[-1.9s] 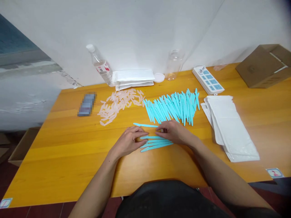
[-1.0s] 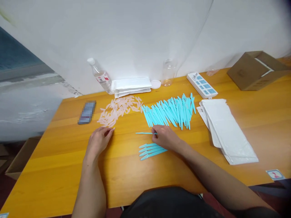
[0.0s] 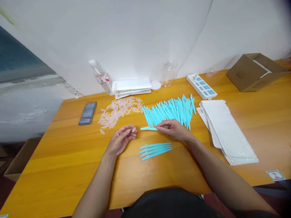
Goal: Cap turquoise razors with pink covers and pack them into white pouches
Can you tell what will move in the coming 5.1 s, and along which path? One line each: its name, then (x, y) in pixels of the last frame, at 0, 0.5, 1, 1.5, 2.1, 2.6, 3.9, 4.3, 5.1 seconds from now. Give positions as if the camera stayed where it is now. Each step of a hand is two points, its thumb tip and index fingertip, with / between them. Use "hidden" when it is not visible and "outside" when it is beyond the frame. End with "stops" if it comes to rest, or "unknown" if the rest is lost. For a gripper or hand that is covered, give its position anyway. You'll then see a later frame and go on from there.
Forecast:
turquoise razor: (153, 129) (153, 129) (170, 109) (165, 115) (154, 130) (152, 142) (157, 150) stops
turquoise razor: hidden hidden hidden hidden hidden hidden (169, 119) (157, 125) (153, 133)
pink razor cover: (134, 130) (162, 135) (192, 140) (148, 123) (146, 131) hidden hidden hidden hidden
pink razor cover: hidden hidden hidden hidden hidden hidden (112, 124) (121, 126) (142, 131)
left hand: (131, 130)/(133, 128) (139, 133)/(136, 133) (187, 147)/(187, 142) (151, 125)/(152, 124) (144, 131)/(145, 131) (150, 147)/(151, 138) (110, 127)/(111, 125) (117, 130)/(119, 128) (139, 132)/(138, 132)
right hand: (157, 129)/(156, 131) (157, 128)/(157, 131) (176, 108)/(174, 110) (173, 116)/(170, 117) (158, 129)/(158, 132) (156, 135)/(156, 138) (166, 116)/(167, 118) (162, 129)/(163, 129) (159, 133)/(160, 135)

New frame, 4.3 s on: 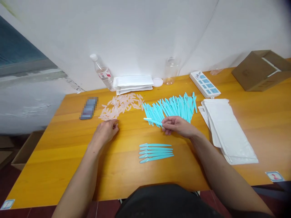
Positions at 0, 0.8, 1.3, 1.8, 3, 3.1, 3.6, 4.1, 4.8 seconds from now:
turquoise razor: (157, 122) (152, 129) (153, 130) (154, 132) (155, 145) stops
turquoise razor: hidden hidden hidden hidden hidden hidden (165, 110) (153, 122) (154, 124)
pink razor cover: (121, 122) (142, 128) (143, 130) (145, 133) hidden hidden hidden hidden hidden
pink razor cover: hidden (103, 126) (103, 126) (103, 126) (104, 127) (104, 127) (104, 126) (109, 128) (131, 123)
left hand: (117, 126)/(119, 124) (139, 129)/(138, 128) (139, 132)/(138, 131) (144, 135)/(143, 135) (114, 129)/(113, 123) (106, 128)/(105, 123) (105, 129)/(104, 126) (109, 128)/(108, 128) (131, 125)/(132, 125)
right hand: (162, 126)/(163, 126) (158, 130)/(159, 132) (158, 130)/(159, 133) (158, 133)/(159, 135) (165, 117)/(167, 117) (165, 117)/(167, 116) (167, 115)/(168, 115) (159, 125)/(160, 124) (160, 127)/(162, 126)

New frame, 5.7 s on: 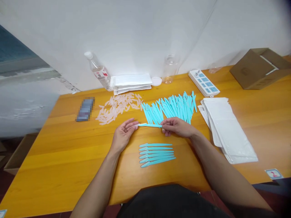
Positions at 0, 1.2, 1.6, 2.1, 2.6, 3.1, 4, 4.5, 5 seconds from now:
turquoise razor: (153, 125) (155, 145) stops
turquoise razor: hidden hidden (161, 118) (157, 117) (151, 125) (151, 126) (152, 135) (155, 142) (154, 141)
pink razor cover: hidden hidden hidden (109, 121) (120, 124) (132, 128) (142, 136) (144, 143) hidden
left hand: (137, 127)/(134, 119) (144, 140)/(149, 137) (122, 125)/(124, 124) (109, 123)/(110, 121) (117, 126)/(118, 124) (130, 128)/(130, 126) (143, 137)/(143, 139) (143, 141)/(146, 141) (144, 151)/(148, 140)
right hand: (161, 127)/(161, 127) (162, 118)/(163, 118) (162, 117)/(162, 120) (164, 118)/(164, 120) (158, 125)/(159, 126) (157, 126)/(159, 128) (159, 136)/(162, 140) (161, 131)/(165, 136) (159, 124)/(164, 127)

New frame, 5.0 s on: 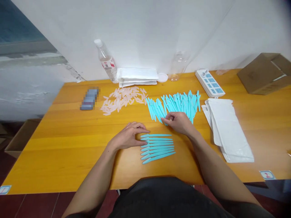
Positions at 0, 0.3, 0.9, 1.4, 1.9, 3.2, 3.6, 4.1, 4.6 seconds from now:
turquoise razor: hidden hidden hidden hidden (167, 119) (163, 112) (158, 114) (155, 119) (155, 119)
pink razor cover: hidden hidden hidden hidden hidden (109, 117) (130, 120) (138, 118) (140, 119)
left hand: (146, 143)/(151, 133) (146, 142)/(150, 131) (147, 150)/(153, 129) (147, 148)/(153, 129) (146, 147)/(152, 130) (109, 117)/(107, 119) (127, 119)/(127, 118) (135, 118)/(135, 119) (136, 119)/(135, 120)
right hand: (162, 118)/(167, 122) (164, 118)/(167, 121) (163, 119)/(167, 118) (165, 117)/(167, 116) (167, 117)/(167, 118) (170, 118)/(171, 116) (165, 120)/(166, 120) (161, 122)/(163, 123) (161, 121)/(163, 124)

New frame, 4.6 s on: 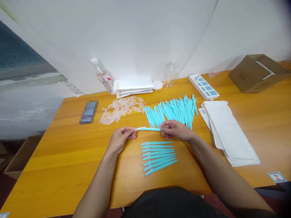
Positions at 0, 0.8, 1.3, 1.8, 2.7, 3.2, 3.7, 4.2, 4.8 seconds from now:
turquoise razor: (157, 147) (157, 147) (157, 147) (157, 147) (157, 147) (157, 147) (157, 147) (157, 147) (147, 147)
turquoise razor: (156, 143) (156, 143) (156, 143) (156, 143) (156, 143) (156, 143) (146, 144) (134, 138) hidden
turquoise razor: (152, 129) (160, 140) (156, 141) (156, 141) (152, 142) (136, 138) hidden hidden hidden
white pouch: (231, 133) (231, 133) (222, 126) (221, 121) (177, 133) (176, 136) (174, 136) (176, 137) (176, 138)
left hand: (134, 129)/(134, 130) (158, 158)/(164, 145) (153, 154)/(157, 138) (152, 139)/(151, 123) (142, 142)/(143, 140) (119, 143)/(119, 142) (144, 143)/(145, 142) (119, 140)/(120, 137) (143, 147)/(144, 147)
right hand: (159, 130)/(162, 131) (192, 113)/(199, 106) (211, 118)/(229, 107) (202, 125)/(203, 105) (170, 142)/(165, 118) (169, 144)/(160, 123) (167, 146)/(157, 123) stops

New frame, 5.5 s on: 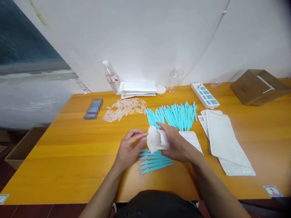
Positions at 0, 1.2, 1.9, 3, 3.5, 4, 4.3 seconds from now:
turquoise razor: (156, 157) (156, 157) (156, 157) (155, 141) hidden hidden hidden
turquoise razor: (156, 161) (156, 161) (156, 161) (156, 161) (144, 154) hidden hidden
left hand: (145, 141)/(149, 137) (142, 154)/(143, 151) (145, 146)/(151, 140) (144, 147)/(148, 140) (125, 156)/(126, 155) (143, 149)/(147, 141) (142, 163)/(143, 162)

